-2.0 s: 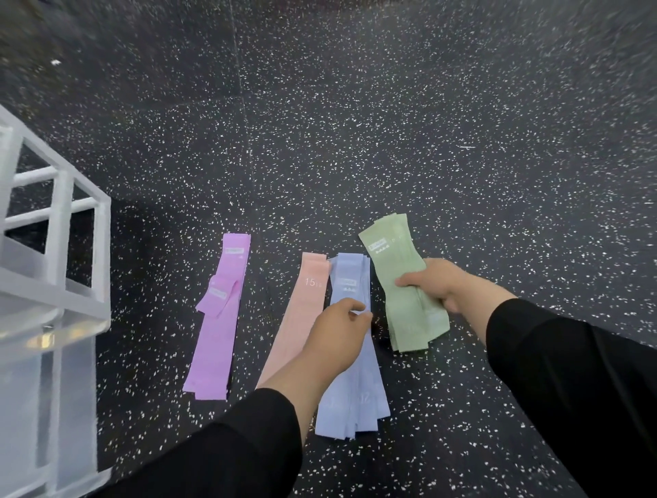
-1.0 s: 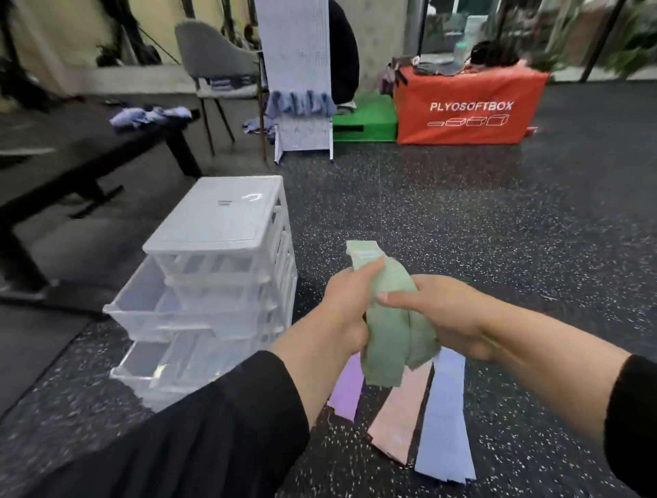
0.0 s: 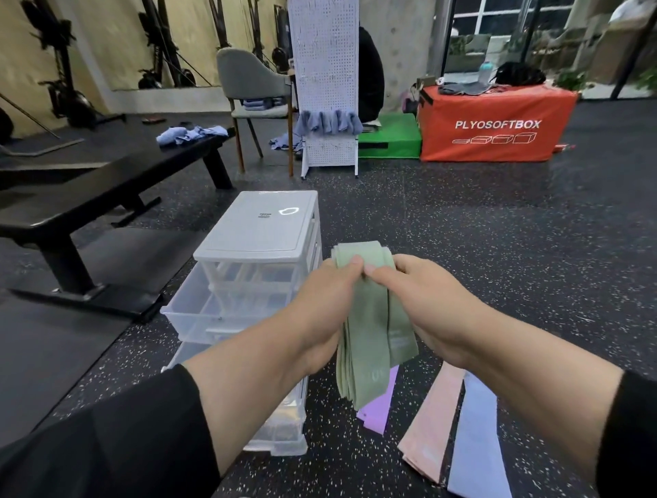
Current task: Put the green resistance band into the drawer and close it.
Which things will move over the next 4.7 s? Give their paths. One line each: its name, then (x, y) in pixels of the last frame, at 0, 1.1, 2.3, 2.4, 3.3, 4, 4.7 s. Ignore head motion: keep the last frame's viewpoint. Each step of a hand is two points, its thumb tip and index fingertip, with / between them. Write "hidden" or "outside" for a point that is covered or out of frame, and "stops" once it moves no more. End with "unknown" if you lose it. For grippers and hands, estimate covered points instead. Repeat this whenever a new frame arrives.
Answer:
green resistance bands: (370, 318) (382, 310) (363, 314) (366, 305) (330, 301) (309, 305) (261, 297)
clear plastic drawer: (228, 305) (228, 305) (228, 305) (228, 305) (228, 305) (228, 305) (264, 317)
left hand: (359, 260)/(372, 260) (369, 268)/(334, 222) (351, 271)/(332, 257) (350, 261)/(337, 261) (344, 269)/(342, 274) (239, 282)/(250, 302) (207, 307)/(206, 318)
right hand: (368, 267)/(355, 272) (369, 277)/(368, 268) (343, 299)/(349, 287) (342, 290)/(347, 284) (319, 278)/(337, 272) (285, 301)/(285, 309) (236, 287)/(236, 295)

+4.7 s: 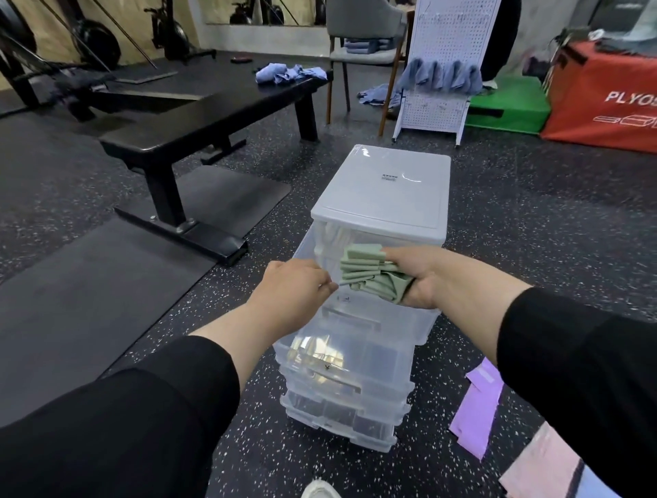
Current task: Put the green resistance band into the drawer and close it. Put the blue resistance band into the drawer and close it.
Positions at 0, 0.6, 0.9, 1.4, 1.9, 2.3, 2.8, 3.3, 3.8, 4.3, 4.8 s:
green resistance bands: (372, 273) (353, 267) (352, 265) (371, 242) (371, 242) (371, 242) (371, 242) (371, 242) (371, 242) (371, 242) hidden
clear plastic drawer: (359, 293) (362, 288) (362, 289) (362, 288) (366, 269) (372, 250) stops
left hand: (332, 280)/(324, 289) (332, 287)/(325, 289) (329, 287)/(321, 284) (316, 287)/(279, 287) (329, 267)/(324, 265) (351, 255)/(353, 251) (361, 254)/(360, 247) (386, 287)/(392, 286) (502, 422)/(504, 424) (527, 468)/(518, 455) (549, 476)/(543, 468)
right hand: (367, 262)/(359, 270) (371, 272)/(381, 272) (373, 264)/(386, 284) (415, 323)/(430, 314) (419, 280)/(437, 285) (423, 281)/(421, 284) (420, 269)/(419, 253) (441, 295)/(435, 285) (519, 406)/(505, 383) (575, 491)/(567, 465) outside/(634, 496)

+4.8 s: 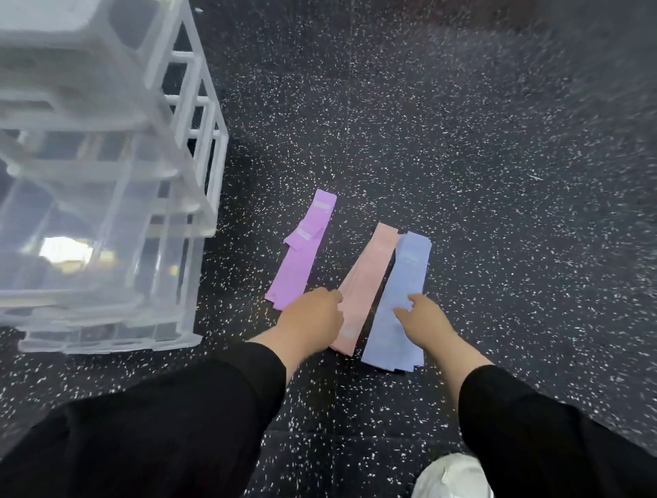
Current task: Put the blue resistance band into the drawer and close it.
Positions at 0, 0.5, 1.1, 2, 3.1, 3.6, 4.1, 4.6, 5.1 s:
blue resistance bands: (400, 300) (397, 302) (400, 295) (109, 76) hidden hidden hidden hidden hidden
left hand: (334, 309)/(335, 302) (362, 304)/(362, 293) (366, 284)/(368, 275) outside/(280, 19) outside unknown
right hand: (399, 307)/(412, 295) (388, 286)/(425, 295) (402, 285)/(411, 288) (178, 3)/outside outside unknown

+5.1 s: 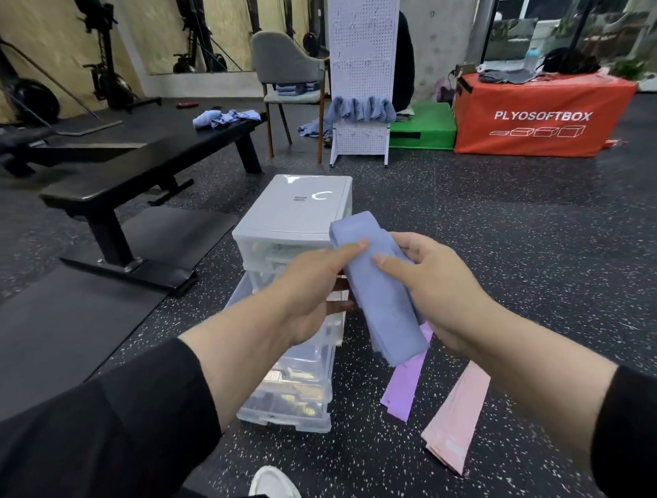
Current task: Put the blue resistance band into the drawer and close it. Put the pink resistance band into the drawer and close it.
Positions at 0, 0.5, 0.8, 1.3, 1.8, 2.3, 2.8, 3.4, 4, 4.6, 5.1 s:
blue resistance bands: (378, 287) (297, 281) (287, 304) (291, 344) (284, 349) (295, 284) stops
clear plastic drawer: (306, 349) (306, 349) (306, 349) (262, 326) (268, 329) (272, 335) (273, 338) (286, 312) (299, 288) (301, 289) (290, 289)
left hand: (366, 244)/(374, 255) (251, 262)/(256, 257) (247, 293)/(243, 292) (214, 317)/(209, 316) (213, 326)/(211, 340) (232, 311)/(231, 308) (222, 368)/(227, 372) (243, 332)/(249, 325) (259, 301)/(269, 291) (268, 292)/(268, 276) (377, 308)/(379, 305)
right hand: (376, 254)/(373, 241) (274, 264)/(274, 253) (264, 290)/(257, 274) (268, 331)/(261, 321) (267, 340)/(267, 329) (272, 294)/(271, 293) (285, 376)/(284, 376) (300, 332)/(309, 326) (311, 301)/(320, 293) (320, 296)/(320, 287) (416, 308)/(407, 308)

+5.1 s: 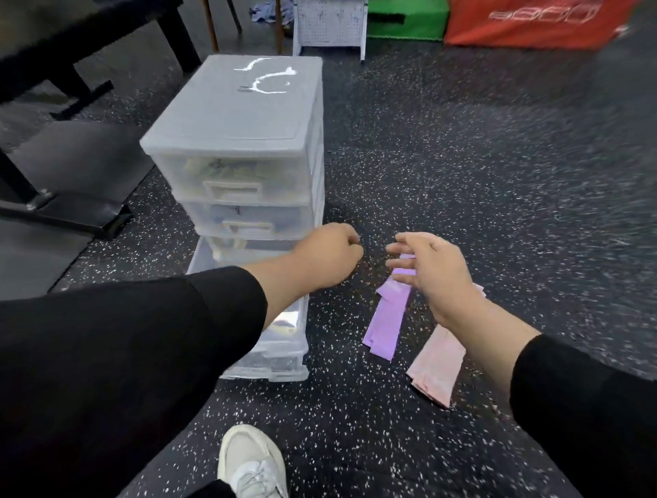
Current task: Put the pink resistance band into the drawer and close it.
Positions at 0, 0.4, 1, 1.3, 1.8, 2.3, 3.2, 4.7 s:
pink resistance bands: (439, 361) (439, 361) (439, 361) (439, 361) (447, 340) (457, 329) (464, 263) (302, 216)
left hand: (357, 243)/(359, 238) (414, 308)/(410, 305) (419, 332)/(415, 327) (431, 335)/(423, 329) (434, 344)/(425, 335) (462, 341)/(452, 338) (438, 245)/(448, 275) (272, 129)/(283, 128)
right hand: (409, 241)/(395, 241) (513, 309)/(499, 311) (465, 351)/(461, 349) (464, 347)/(458, 347) (469, 354)/(451, 349) (470, 336)/(464, 356) (468, 231)/(456, 237) (296, 231)/(302, 216)

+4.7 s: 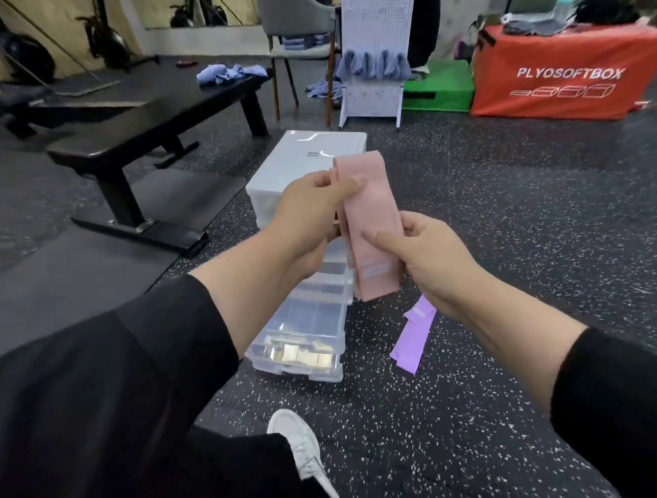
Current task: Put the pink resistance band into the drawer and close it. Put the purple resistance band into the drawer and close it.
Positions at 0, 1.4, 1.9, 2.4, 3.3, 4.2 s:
pink resistance bands: (369, 224) (295, 315) (284, 305) stops
clear plastic drawer: (303, 329) (305, 313) (300, 306) (300, 304) (307, 273) (314, 267)
left hand: (357, 183)/(361, 182) (279, 299)/(265, 297) (263, 295)/(253, 317) (250, 322)/(251, 322) (282, 279)/(284, 266) (334, 288)/(341, 284)
right hand: (365, 232)/(366, 227) (300, 315)/(306, 306) (311, 301)/(304, 312) (314, 341)/(315, 333) (331, 283)/(329, 282) (374, 300)/(371, 295)

